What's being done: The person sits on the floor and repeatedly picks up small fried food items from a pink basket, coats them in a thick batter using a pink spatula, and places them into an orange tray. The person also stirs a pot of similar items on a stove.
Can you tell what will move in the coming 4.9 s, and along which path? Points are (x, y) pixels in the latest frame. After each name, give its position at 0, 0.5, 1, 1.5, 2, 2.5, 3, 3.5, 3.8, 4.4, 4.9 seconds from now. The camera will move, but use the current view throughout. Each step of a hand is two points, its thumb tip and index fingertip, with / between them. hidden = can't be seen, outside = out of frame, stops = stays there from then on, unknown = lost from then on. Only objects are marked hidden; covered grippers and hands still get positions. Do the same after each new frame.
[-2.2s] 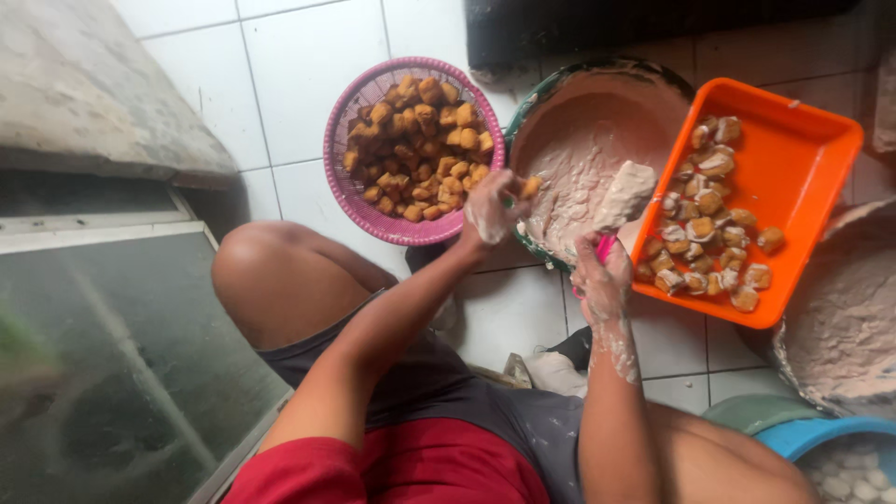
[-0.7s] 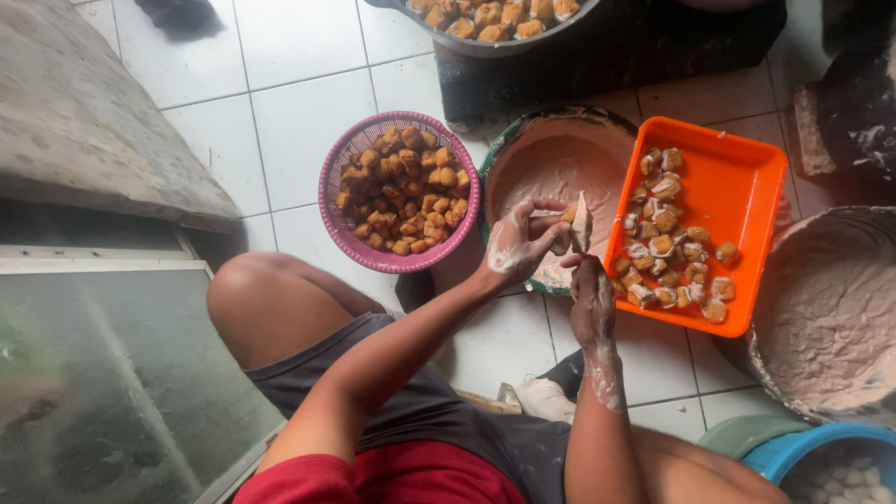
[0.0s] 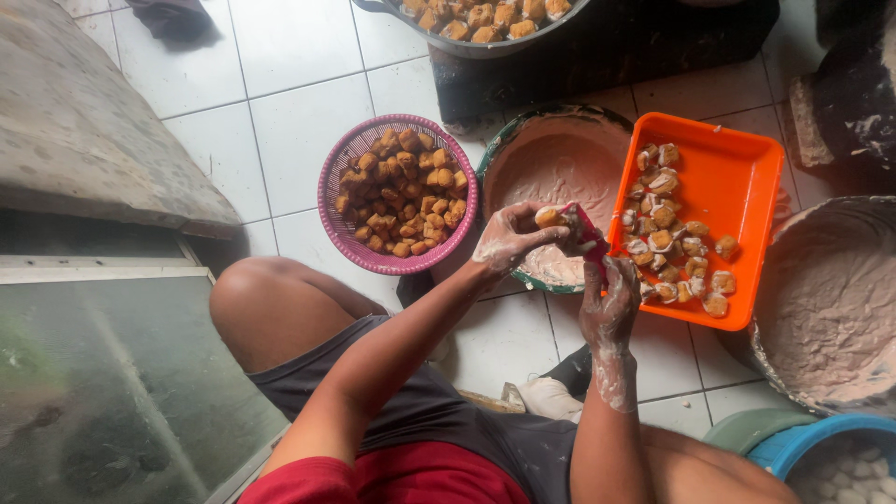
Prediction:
pink spatula: (589, 238) (599, 232) (587, 229) (581, 253) (723, 267) (692, 266) (547, 267) (534, 237) (553, 219) (583, 221) (610, 225)
fried tofu cube: (550, 218) (551, 180) (569, 199) (579, 191) (571, 234) hidden hidden hidden hidden hidden hidden
fried tofu cube: hidden hidden hidden hidden hidden hidden hidden hidden hidden (542, 250) (566, 256)
left hand: (563, 233)/(560, 216) (545, 186)/(555, 171) (574, 215)/(572, 183) (588, 212)/(583, 186) (583, 245)/(577, 228) (620, 168)/(612, 138) (388, 191)/(381, 178) (412, 207)/(409, 192) (445, 236)/(426, 218) (541, 262)/(548, 248) (559, 243)/(565, 247)
right hand: (591, 263)/(597, 264) (603, 258)/(600, 257) (599, 254)/(574, 265) (589, 257)/(562, 268) (731, 284)/(692, 278) (685, 287)/(653, 284) (567, 271)/(572, 271) (542, 254)/(535, 247) (558, 240)/(552, 233) (555, 255)/(557, 250) (570, 261)/(577, 258)

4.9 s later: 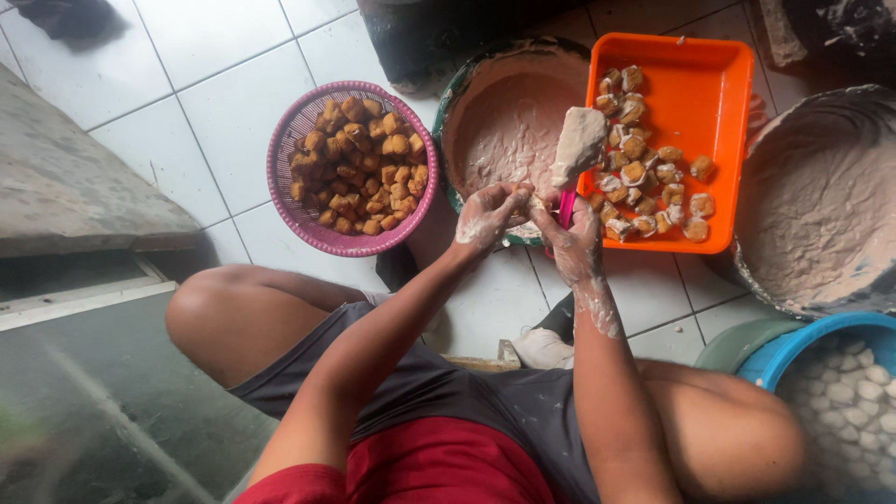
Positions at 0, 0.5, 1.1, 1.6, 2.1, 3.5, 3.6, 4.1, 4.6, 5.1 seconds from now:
pink spatula: (574, 165) (569, 165) (553, 168) (558, 174) (536, 182) (674, 169) (698, 170) (670, 189) (505, 219) (527, 194)
fried tofu cube: (533, 204) (515, 176) (521, 169) (519, 150) (492, 141) (528, 180) (542, 180) (633, 84) stops
left hand: (524, 191)/(531, 194) (518, 170)/(517, 173) (510, 181)/(528, 134) (522, 173)/(515, 154) (499, 149)/(500, 127) (536, 188)/(529, 166) (551, 189)/(546, 163) (603, 91)/(578, 19) (332, 176)/(307, 151) (391, 209)/(378, 197)
right hand: (537, 209)/(544, 205) (554, 195)/(542, 205) (564, 199)/(551, 200) (565, 202)/(572, 196) (565, 206)/(568, 204) (677, 190)/(643, 194) (698, 195)/(661, 199) (663, 217)/(633, 217) (524, 223)/(528, 225) (536, 217)/(530, 216)

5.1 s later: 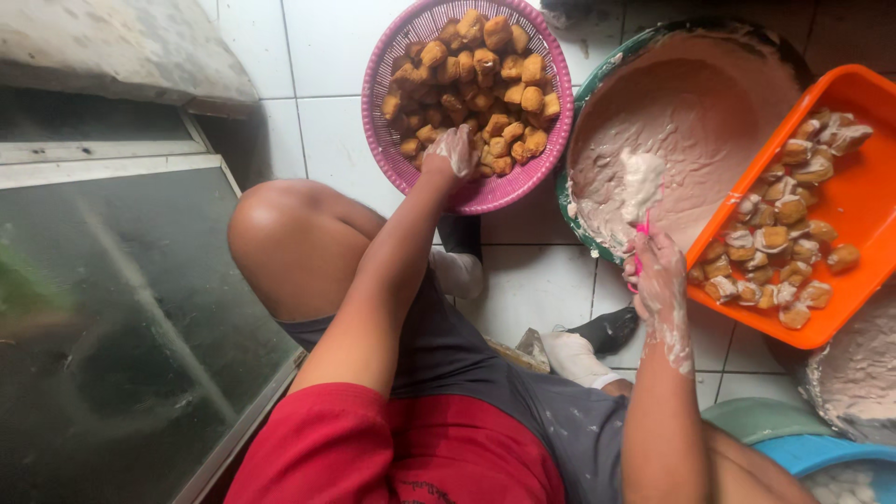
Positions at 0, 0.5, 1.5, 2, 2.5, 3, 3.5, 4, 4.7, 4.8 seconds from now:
pink spatula: (641, 204) (656, 226) (720, 226) (712, 226) (687, 232) (704, 237) (691, 241) (669, 246) (881, 338) (883, 347)
fried tofu cube: hidden hidden (634, 255) (641, 208) (681, 222) (688, 209) (726, 198) (713, 207) (699, 211) (722, 196)
left hand: (476, 152)/(466, 132) (472, 142)/(458, 123) (617, 233)/(631, 218) (639, 207)/(626, 208) (677, 236)/(683, 206) (684, 236)/(688, 199) (677, 199)/(727, 182) (700, 235)/(704, 194) (698, 228)/(703, 202) (718, 212)/(724, 190)
right hand: (639, 235)/(631, 229) (643, 253)/(645, 250) (655, 263)/(662, 255) (672, 252)/(651, 258) (693, 265)/(661, 257) (702, 264)/(707, 260) (701, 276)/(698, 271) (675, 268)/(636, 274) (869, 361)/(801, 340) (867, 371)/(804, 349)

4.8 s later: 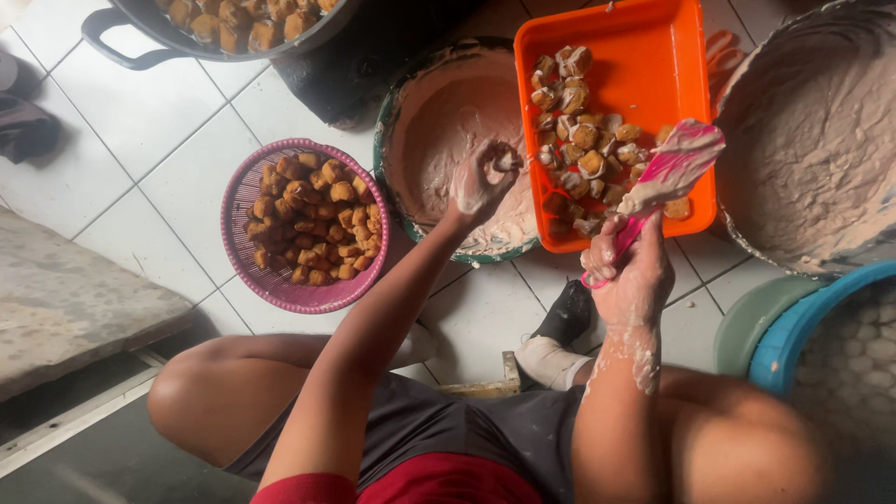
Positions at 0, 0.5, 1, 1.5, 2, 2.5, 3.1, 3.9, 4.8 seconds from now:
pink spatula: (658, 189) (587, 183) (490, 231) (461, 237) (465, 219) (470, 215) (486, 210) (483, 217) (493, 218)
fried tofu cube: (504, 161) (556, 49) stops
fried tofu cube: hidden hidden hidden hidden hidden (454, 249) (460, 245) (457, 196) (464, 207)
left hand: (518, 171)/(511, 154) (484, 81)/(466, 43) (329, 241)/(318, 229) (376, 261)/(358, 250) (341, 271)/(332, 264) (444, 246)/(455, 248) (456, 245)/(457, 241) (447, 209)/(453, 203) (456, 231)/(451, 198)
right hand: (666, 214)/(615, 230) (588, 215)/(554, 229) (507, 226)/(518, 222) (478, 258)/(475, 253) (474, 246)/(474, 242) (454, 255)/(457, 243) (472, 246)/(472, 244) (499, 233)/(479, 248) (500, 237)/(505, 230)

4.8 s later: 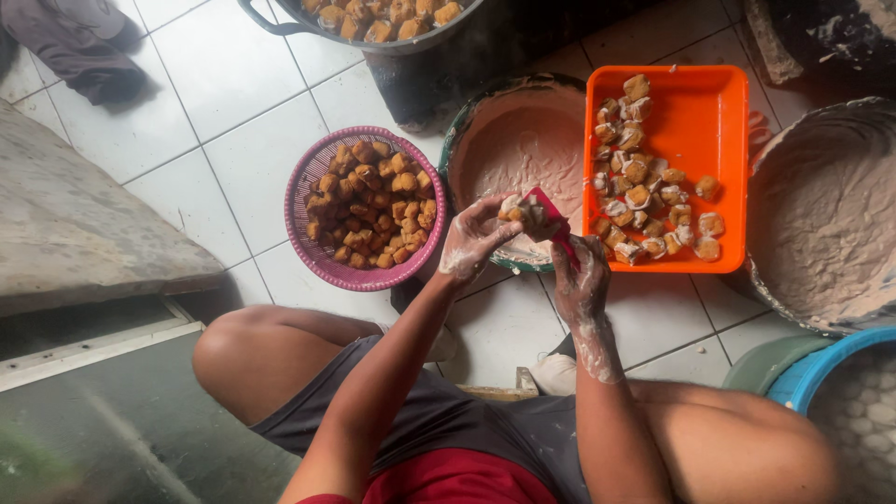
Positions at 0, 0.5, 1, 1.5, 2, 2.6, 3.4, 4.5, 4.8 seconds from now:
pink spatula: (552, 225) (546, 225) (515, 232) (521, 226) (529, 263) (534, 242) (536, 263) (558, 228) (543, 230)
fried tofu cube: (519, 213) (489, 186) (495, 197) (516, 178) (611, 172) (697, 148) stops
left hand: (518, 230)/(515, 200) (490, 187)/(490, 168) (505, 206)/(497, 188) (520, 200)/(511, 168) (620, 181)/(611, 168) (398, 211)/(391, 199) (391, 252)/(387, 251) (525, 268)/(519, 270) (515, 262)/(508, 270)
right hand: (556, 243)/(559, 239) (554, 244)/(551, 244) (536, 247)/(514, 256) (532, 246)/(523, 253) (528, 274)/(534, 276) (540, 271)/(542, 261) (549, 269)/(549, 269) (533, 264)/(536, 257) (531, 263)/(526, 251)

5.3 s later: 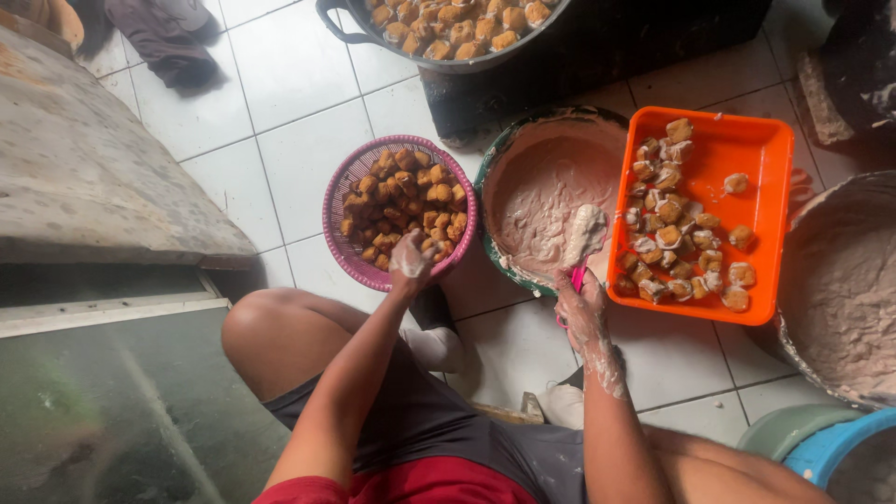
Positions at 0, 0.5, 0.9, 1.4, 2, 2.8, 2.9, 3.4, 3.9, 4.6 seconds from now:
pink spatula: (581, 251) (581, 252) (583, 254) (576, 240) (591, 235) (578, 236) (587, 233) (580, 238) (544, 233) (565, 247)
fried tofu cube: hidden hidden hidden (530, 269) (544, 262) (548, 214) (558, 215) (544, 218) (509, 207) (524, 220)
left hand: (437, 246)/(424, 243) (422, 266)/(418, 262) (427, 270)/(425, 270) (525, 271)/(514, 265) (540, 260)/(531, 262) (540, 230)/(544, 202) (539, 241)/(546, 205) (543, 234)/(543, 210) (517, 226)/(510, 195) (531, 230)/(530, 207)
right hand: (559, 273)/(559, 274) (555, 278)/(559, 278) (558, 277)/(562, 277) (542, 273)/(552, 264) (557, 265)/(557, 262) (588, 261)/(583, 258) (594, 262)/(589, 257) (584, 264)/(591, 259) (556, 259)/(548, 260) (576, 273)/(572, 269)

